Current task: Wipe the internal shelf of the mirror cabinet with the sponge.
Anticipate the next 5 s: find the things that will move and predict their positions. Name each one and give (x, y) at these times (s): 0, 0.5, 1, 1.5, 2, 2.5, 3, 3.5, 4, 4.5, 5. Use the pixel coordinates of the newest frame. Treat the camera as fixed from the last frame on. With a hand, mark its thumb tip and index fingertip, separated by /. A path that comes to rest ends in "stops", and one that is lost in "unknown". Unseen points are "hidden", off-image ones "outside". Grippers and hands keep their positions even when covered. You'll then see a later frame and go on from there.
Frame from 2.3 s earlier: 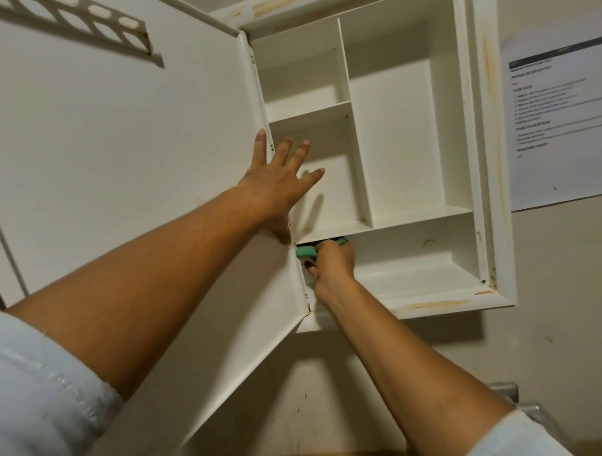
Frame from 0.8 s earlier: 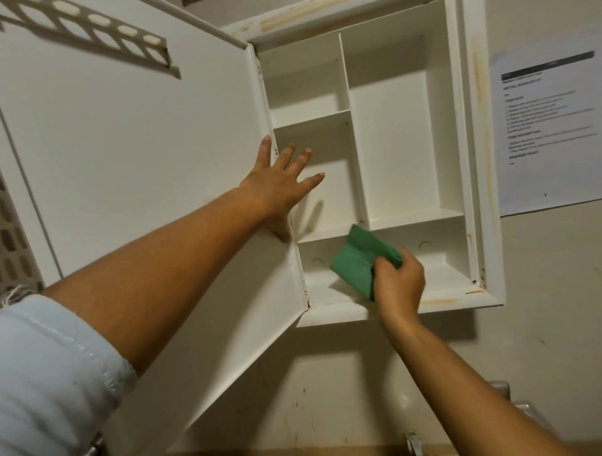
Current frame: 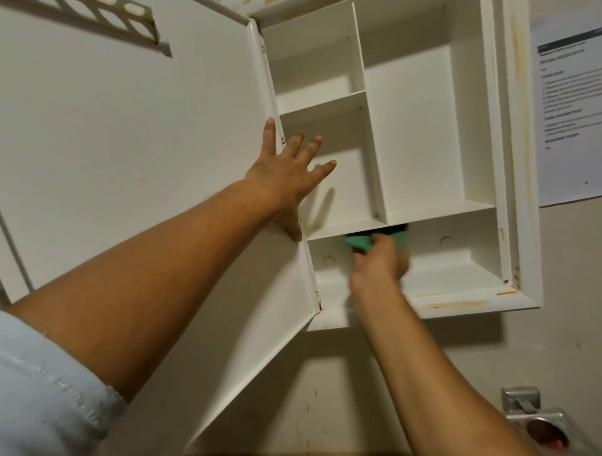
green sponge cloth: (374, 239) (342, 247) (330, 253) (378, 247) (326, 271) (321, 271) (321, 276) (320, 271) (330, 286) (364, 277) (329, 291)
right hand: (364, 240)/(375, 233) (332, 247)/(342, 235) (327, 257)/(325, 249) (379, 255)/(381, 244) (330, 274)/(324, 275) (328, 272)/(320, 263) (332, 283)/(323, 278) (330, 280)/(326, 278) (337, 289)/(334, 283) (369, 289)/(364, 283) (346, 301)/(335, 306)

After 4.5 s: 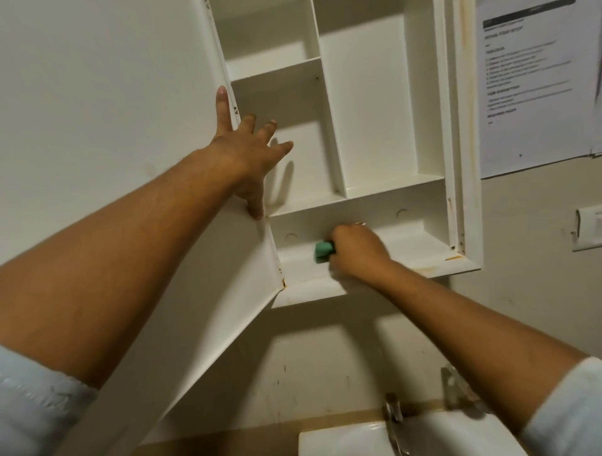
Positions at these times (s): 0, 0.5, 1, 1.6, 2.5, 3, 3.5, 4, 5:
green sponge cloth: (325, 251) (292, 266) (307, 258) (389, 234) (376, 271) (343, 276) (299, 289) (300, 292) (433, 264)
left hand: (260, 210)/(288, 133) (257, 211)/(286, 136) (256, 211)/(284, 139) (259, 215)/(279, 155) (279, 215)/(287, 156) (290, 209)/(292, 135) (288, 208)/(289, 133) (288, 210)/(288, 132) (292, 211)/(291, 137)
right hand: (331, 262)/(326, 257) (308, 276)/(297, 281) (327, 268)/(319, 264) (398, 244)/(405, 242) (375, 273)/(381, 270) (341, 288)/(343, 278) (308, 297)/(312, 284) (302, 300)/(305, 289) (448, 271)/(434, 265)

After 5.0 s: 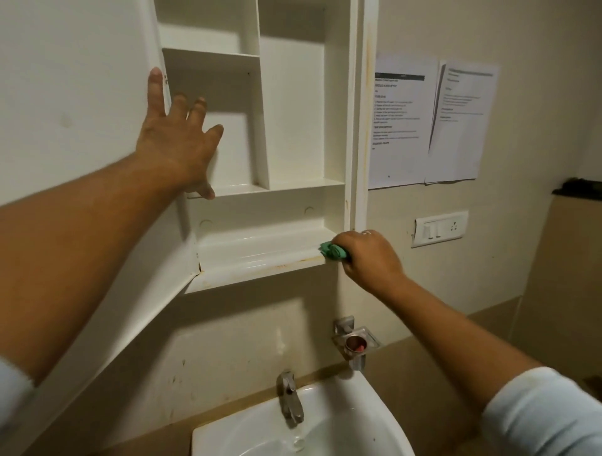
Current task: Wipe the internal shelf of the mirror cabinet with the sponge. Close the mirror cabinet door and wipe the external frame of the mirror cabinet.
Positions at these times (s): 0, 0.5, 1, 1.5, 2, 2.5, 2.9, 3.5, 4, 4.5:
green sponge cloth: (333, 251) (324, 249) (281, 198) (302, 60) outside outside outside outside outside outside
left hand: (215, 196)/(220, 123) (216, 194)/(219, 122) (261, 147)/(256, 135) (272, 58)/(272, 54) outside outside outside outside outside outside
right hand: (343, 257)/(333, 252) (329, 250)/(330, 249) (283, 184)/(292, 175) (332, 40)/(311, 40) outside outside outside (219, 2)/outside outside outside

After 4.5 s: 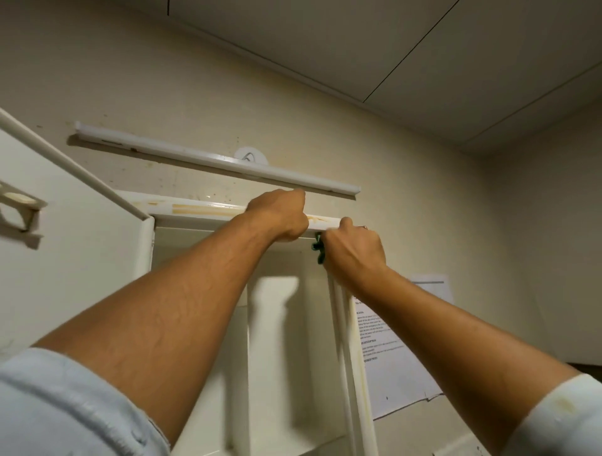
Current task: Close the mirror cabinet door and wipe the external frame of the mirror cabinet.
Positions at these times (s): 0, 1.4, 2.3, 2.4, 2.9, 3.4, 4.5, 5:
green sponge cloth: (320, 248) (333, 268) outside outside outside outside outside outside
left hand: (290, 215)/(298, 200) (294, 218)/(297, 206) (294, 259)/(304, 221) (294, 280)/(304, 238) (267, 348)/(279, 302) (266, 370)/(275, 319) (259, 394)/(271, 338) (271, 440)/(272, 379)
right hand: (324, 245)/(330, 230) (332, 257)/(326, 253) outside outside outside outside outside outside

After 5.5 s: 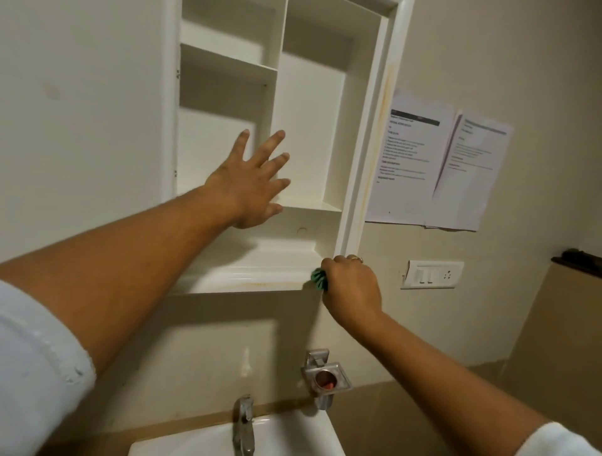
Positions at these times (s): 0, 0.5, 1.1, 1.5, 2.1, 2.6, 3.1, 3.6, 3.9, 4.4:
green sponge cloth: (320, 278) (319, 280) (295, 278) (223, 281) outside outside (425, 57) (275, 124) (182, 151) (110, 122)
white mirrored cabinet door: (80, 132) (80, 132) (80, 132) (80, 132) hidden outside (237, 136) (193, 121) (159, 114) (159, 114)
left hand: (282, 203)/(288, 171) (273, 215)/(286, 188) (245, 202)/(279, 194) (184, 149)/(207, 150) unknown
right hand: (328, 283)/(322, 273) (336, 282)/(333, 274) (310, 288)/(306, 282) (219, 278)/(224, 258) unknown

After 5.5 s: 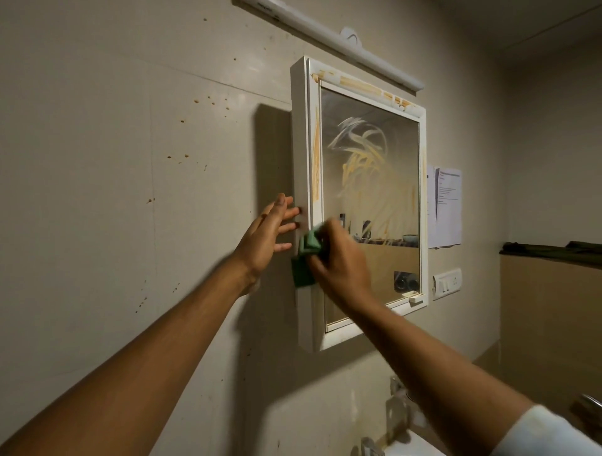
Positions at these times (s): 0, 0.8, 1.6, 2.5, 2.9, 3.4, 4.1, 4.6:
green sponge cloth: (309, 257) (312, 296) (306, 164) (304, 123) (298, 75) (308, 79) (317, 61) (301, 77)
left hand: (281, 197)/(293, 197) (284, 236)/(292, 231) (282, 138)/(278, 143) (263, 111)/(269, 105) (284, 27)/(290, 39) (293, 16)/(304, 39) (291, 16)/(297, 30) (285, 15)/(294, 29)
right hand: (307, 245)/(317, 233) (309, 297)/(318, 284) (311, 152)/(322, 148) (306, 123)/(316, 113) (304, 61)/(314, 56) (313, 73)/(317, 59) (312, 63)/(318, 47) (300, 49)/(311, 46)

